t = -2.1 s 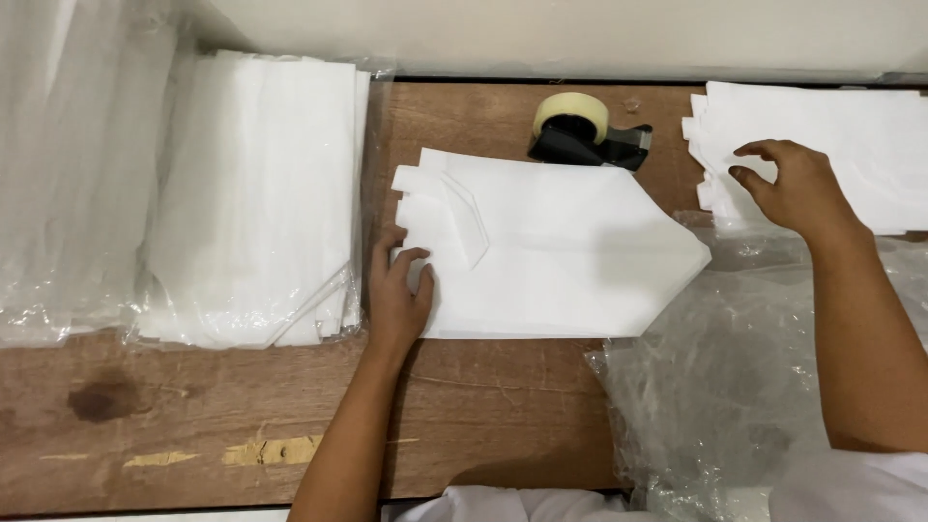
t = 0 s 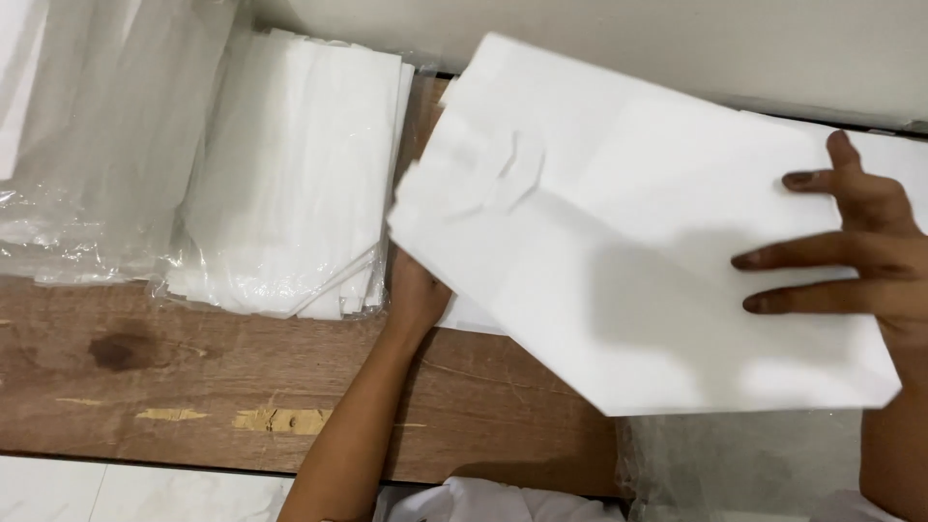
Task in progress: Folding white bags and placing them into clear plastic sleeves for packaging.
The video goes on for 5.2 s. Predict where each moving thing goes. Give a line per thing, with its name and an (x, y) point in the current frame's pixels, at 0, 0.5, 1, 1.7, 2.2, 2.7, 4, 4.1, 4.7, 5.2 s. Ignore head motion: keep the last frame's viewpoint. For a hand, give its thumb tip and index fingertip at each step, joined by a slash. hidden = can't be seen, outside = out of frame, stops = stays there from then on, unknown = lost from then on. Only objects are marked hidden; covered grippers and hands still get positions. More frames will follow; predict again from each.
white fabric bag: (638, 239) (613, 255) (575, 254) (575, 254) (575, 254) (575, 254) hidden hidden hidden hidden
white fabric bag: (892, 162) (892, 162) (892, 162) (892, 162) (869, 141) hidden (570, 247) stops
white fabric bag: hidden hidden hidden hidden (831, 191) (831, 191) (831, 191) (831, 191) (867, 190) outside
left hand: (446, 259)/(450, 253) (426, 250)/(438, 240) (448, 253)/(449, 244) (449, 252)/(450, 244) (450, 252)/(450, 244) (445, 250)/(445, 244) (406, 238)/(431, 216) (466, 260)/(445, 223) (468, 268)/(455, 239) (467, 267)/(457, 241)
right hand: (793, 265)/(752, 283) (728, 246)/(723, 249) (754, 197)/(728, 176) (744, 238)/(767, 189) (890, 186)/(873, 165) unknown

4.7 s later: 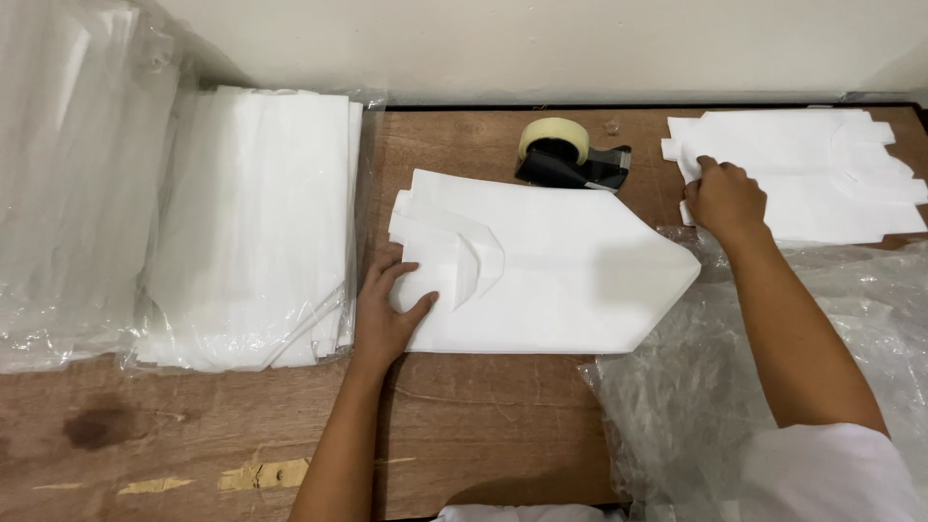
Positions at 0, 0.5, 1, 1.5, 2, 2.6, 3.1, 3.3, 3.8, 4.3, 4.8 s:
stack of white fabric bags: (534, 270) (534, 270) (534, 270) (534, 270) (534, 270) (550, 270) (395, 365) (364, 406) (348, 409) (336, 412) (347, 407)
white fabric bag: (795, 174) (833, 102) (746, 169) (555, 284) (528, 303) (517, 324) outside outside outside outside hidden
left hand: (434, 295)/(418, 268) (433, 293)/(420, 269) (431, 290)/(414, 266) (443, 236)/(424, 214) (426, 282)/(406, 256) (438, 302)/(388, 233) (227, 446)/(180, 374) (209, 470)/(172, 411) (205, 474)/(170, 417) (211, 507)/(175, 455) (247, 476)/(216, 447)
right hand: (695, 184)/(703, 177) (869, 124)/(851, 101) (819, 307)/(801, 288) (720, 241)/(719, 246) (722, 315)/(677, 230) (615, 270)/(619, 201) (525, 316)/(502, 248) (448, 361)/(424, 299) (327, 420)/(275, 428) (314, 394)/(304, 403) (361, 282)/(373, 306)

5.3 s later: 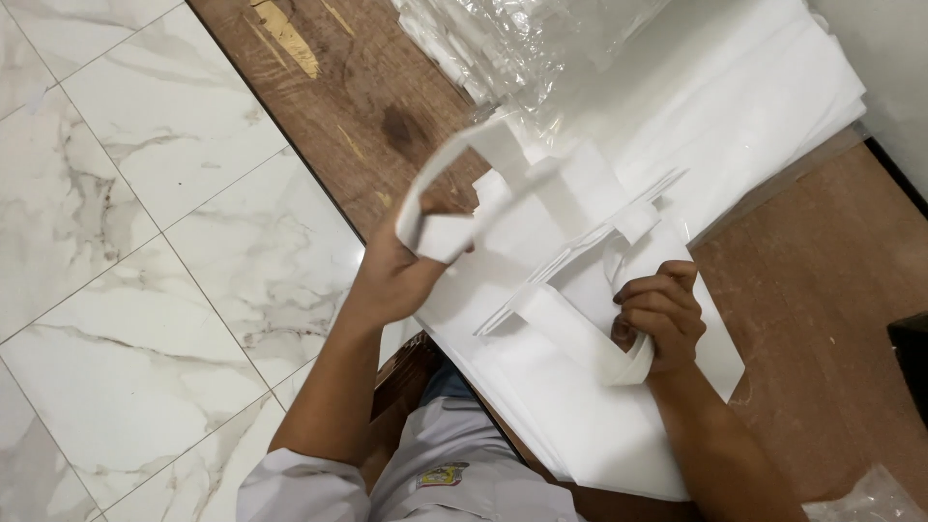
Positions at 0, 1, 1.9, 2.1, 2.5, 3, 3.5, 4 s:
stack of white fabric bags: (580, 345) (608, 376) (702, 464) (782, 459) (808, 447) (811, 443) (824, 449) (820, 447)
left hand: (468, 256)/(459, 200) (481, 293)/(508, 263) (592, 353)/(647, 282) (678, 337)/(785, 290) (756, 302)/(848, 291) (748, 266)/(779, 262) (877, 292)/(857, 249) (785, 303)/(836, 282)
right hand: (617, 312)/(621, 324) (678, 328)/(704, 351) (739, 424)/(772, 422) (837, 452)/(870, 458) (895, 407)/(889, 394) (882, 371)/(900, 384) outside outside

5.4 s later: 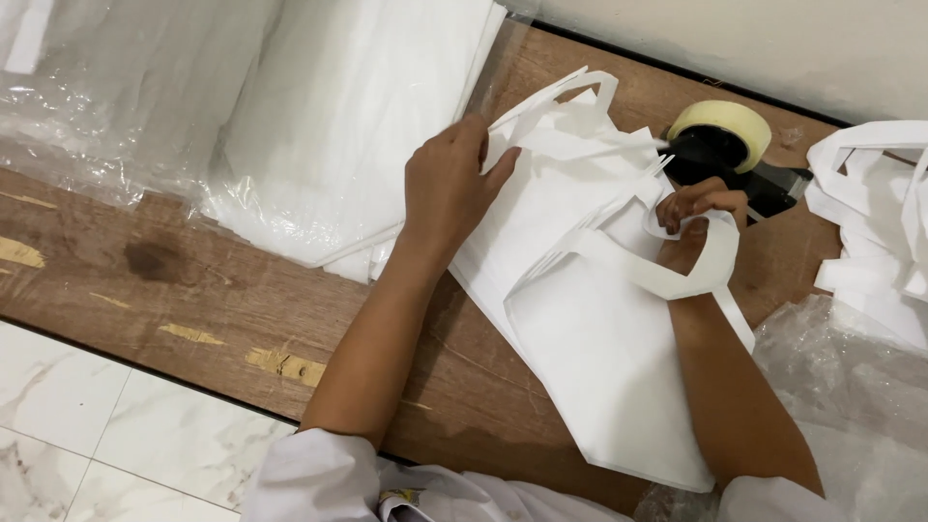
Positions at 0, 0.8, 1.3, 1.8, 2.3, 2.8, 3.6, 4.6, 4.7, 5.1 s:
stack of white fabric bags: (594, 297) (598, 299) (594, 303) (596, 305) (595, 300) (595, 306) (593, 304) (599, 304) (600, 306) (597, 330)
left hand: (519, 152)/(482, 147) (520, 208)/(562, 180) (565, 222)/(597, 202) (517, 200)/(555, 175) (493, 187)/(517, 156) (533, 165)/(546, 127) (488, 185)/(532, 164) (502, 137)/(502, 135) (529, 148)/(538, 141) (592, 278)/(626, 260)
right hand: (703, 216)/(701, 215) (675, 206)/(685, 220) (645, 227)/(660, 211) (711, 229)/(690, 216) (741, 209)/(709, 218) (659, 235)/(670, 221) (716, 213)/(698, 209) (657, 239)/(662, 220) (664, 247)/(670, 228) (664, 211)/(701, 184)

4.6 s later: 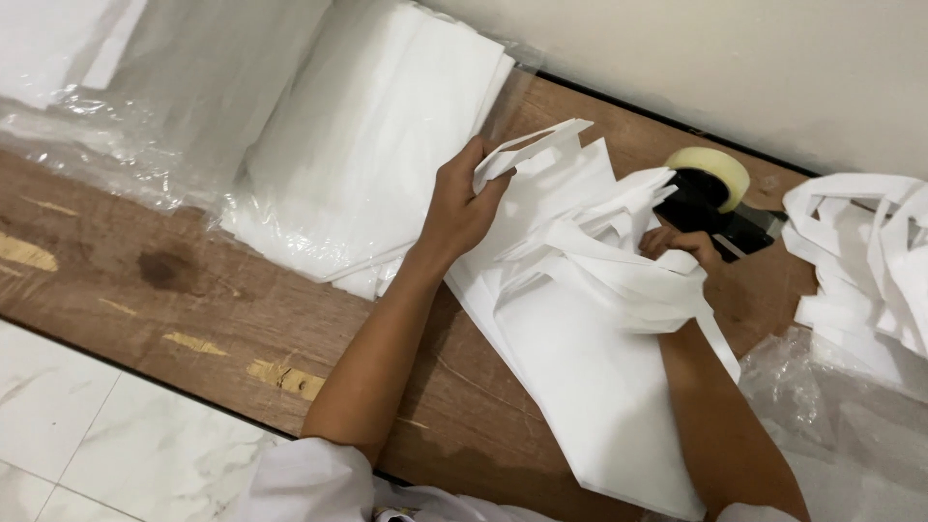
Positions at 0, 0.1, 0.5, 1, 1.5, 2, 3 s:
stack of white fabric bags: (594, 331) (595, 332) (594, 354) (600, 342) (600, 340) (596, 339) (591, 358)
left hand: (509, 172)/(509, 170) (534, 182)/(542, 176) (589, 304)/(620, 288) (543, 216)/(581, 189) (479, 292)/(509, 245) (486, 312)/(485, 270) (597, 302)/(626, 285)
right hand: (649, 272)/(653, 256) (655, 280)/(660, 263) (655, 245)/(687, 221) (660, 262)/(678, 259) (652, 261)/(671, 255) (641, 264)/(660, 256) (611, 279)/(633, 269)

